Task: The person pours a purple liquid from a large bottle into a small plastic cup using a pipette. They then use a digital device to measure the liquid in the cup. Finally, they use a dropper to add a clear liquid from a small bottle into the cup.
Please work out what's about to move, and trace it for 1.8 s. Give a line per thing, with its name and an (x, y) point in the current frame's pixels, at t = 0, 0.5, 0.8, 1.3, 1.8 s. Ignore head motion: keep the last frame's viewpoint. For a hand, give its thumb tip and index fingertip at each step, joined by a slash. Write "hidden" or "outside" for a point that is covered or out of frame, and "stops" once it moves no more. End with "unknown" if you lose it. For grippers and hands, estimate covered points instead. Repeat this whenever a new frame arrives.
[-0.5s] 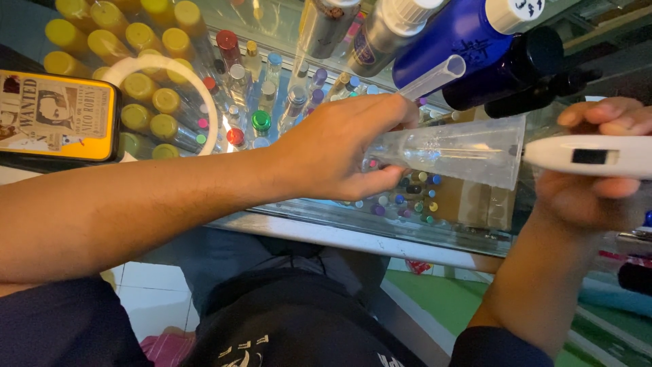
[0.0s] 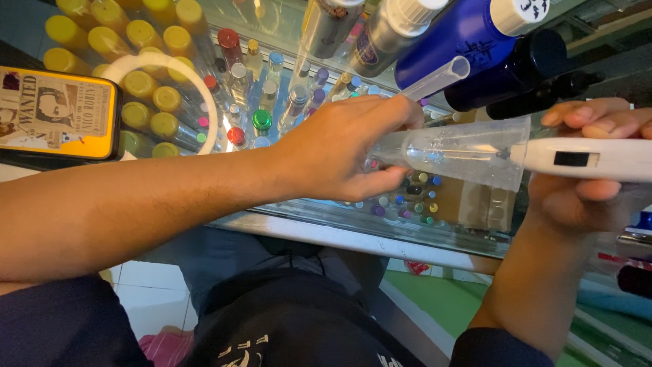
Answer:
white handheld electric mixer: (577, 159) (621, 156) (606, 159) (566, 159) (572, 158)
left hand: (399, 169)/(411, 133) (398, 168)/(409, 131) (401, 170)/(410, 132) (401, 170)/(409, 133) (399, 170)/(408, 111)
right hand: (598, 189)/(622, 134) (650, 189)/(639, 145) (635, 190)/(627, 143) (584, 193)/(618, 135) (592, 190)/(619, 138)

